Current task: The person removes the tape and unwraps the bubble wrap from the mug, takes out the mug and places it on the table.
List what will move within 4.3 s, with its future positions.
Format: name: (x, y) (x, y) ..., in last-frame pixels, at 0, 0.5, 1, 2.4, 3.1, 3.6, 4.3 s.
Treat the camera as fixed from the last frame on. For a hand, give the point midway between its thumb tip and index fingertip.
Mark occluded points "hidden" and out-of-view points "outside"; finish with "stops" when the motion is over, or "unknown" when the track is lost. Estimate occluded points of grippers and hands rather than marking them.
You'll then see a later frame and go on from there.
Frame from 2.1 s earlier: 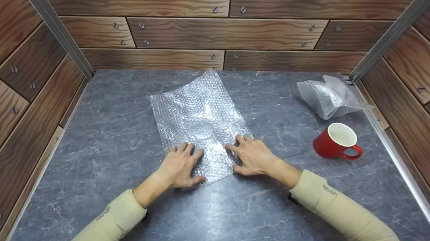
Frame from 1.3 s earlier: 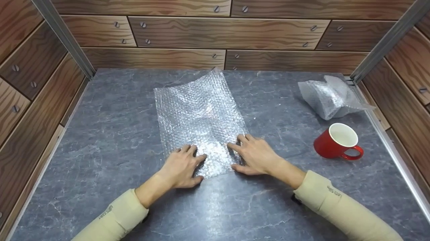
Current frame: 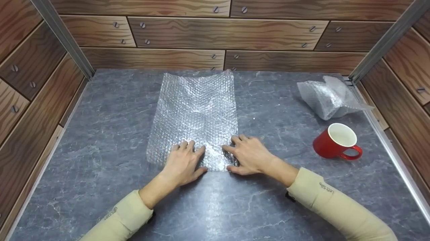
flat bubble wrap sheet: (195, 120) (190, 119) (184, 119) (163, 113) (164, 114) (164, 113) (152, 114)
bubble-wrapped mug: (331, 98) (331, 98) (331, 98) (331, 98) (331, 98) (331, 98) (354, 106)
left hand: (213, 159) (214, 159) (208, 158) (184, 150) (183, 152) (183, 151) (174, 150)
right hand: (230, 159) (224, 157) (226, 154) (302, 103) (335, 105) (346, 106) (354, 105)

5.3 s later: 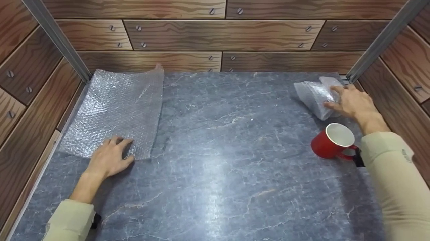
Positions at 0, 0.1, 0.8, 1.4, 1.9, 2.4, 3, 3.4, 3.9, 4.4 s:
bubble-wrapped mug: (326, 98) (325, 99) (319, 98) (309, 99) (299, 100) (292, 102) (281, 106) (273, 110) (269, 113) (267, 118)
right hand: (329, 100) (329, 100) (323, 100) (313, 101) (303, 102) (296, 104) (288, 108) (281, 112) (275, 115) (273, 121)

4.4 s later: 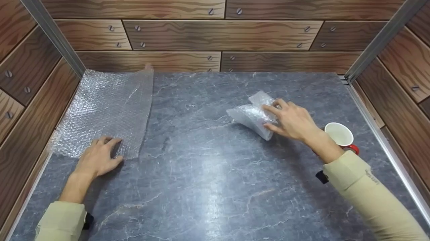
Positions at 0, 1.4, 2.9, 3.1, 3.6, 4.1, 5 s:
bubble-wrapped mug: (261, 116) (247, 139) (235, 147) (234, 147) stops
left hand: (132, 149) (174, 147) (225, 155) (226, 155) (225, 156) (224, 161) (226, 166)
right hand: (267, 120) (254, 144) (242, 154) stops

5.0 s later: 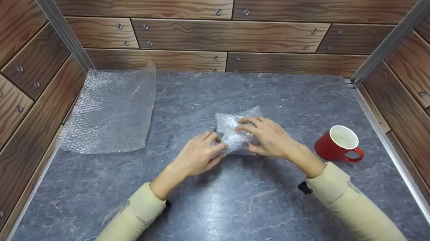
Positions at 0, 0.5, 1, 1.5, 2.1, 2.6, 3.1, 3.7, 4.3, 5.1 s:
left hand: (232, 154) (235, 148) (236, 142) (237, 139) (238, 143) stops
right hand: (246, 139) (247, 140) (253, 142) (252, 142) (252, 140) (252, 138) (260, 138) (264, 140) (259, 140) (255, 141)

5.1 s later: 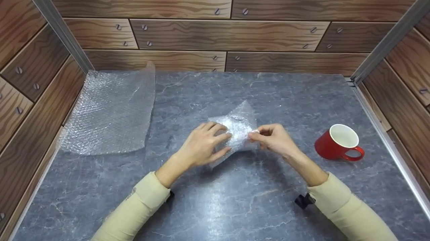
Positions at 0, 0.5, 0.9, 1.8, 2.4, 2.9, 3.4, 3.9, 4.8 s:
left hand: (237, 145) (237, 144) (236, 144) (242, 152) (240, 150) stops

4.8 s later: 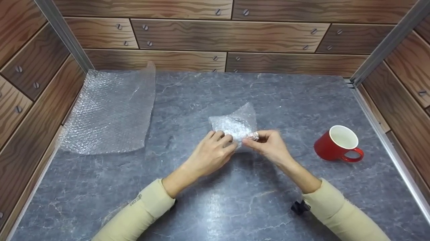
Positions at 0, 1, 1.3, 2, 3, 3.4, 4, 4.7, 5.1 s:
left hand: (240, 150) (241, 149) (241, 149) (240, 151) (227, 141) (225, 136) (224, 133) (224, 124) (224, 117)

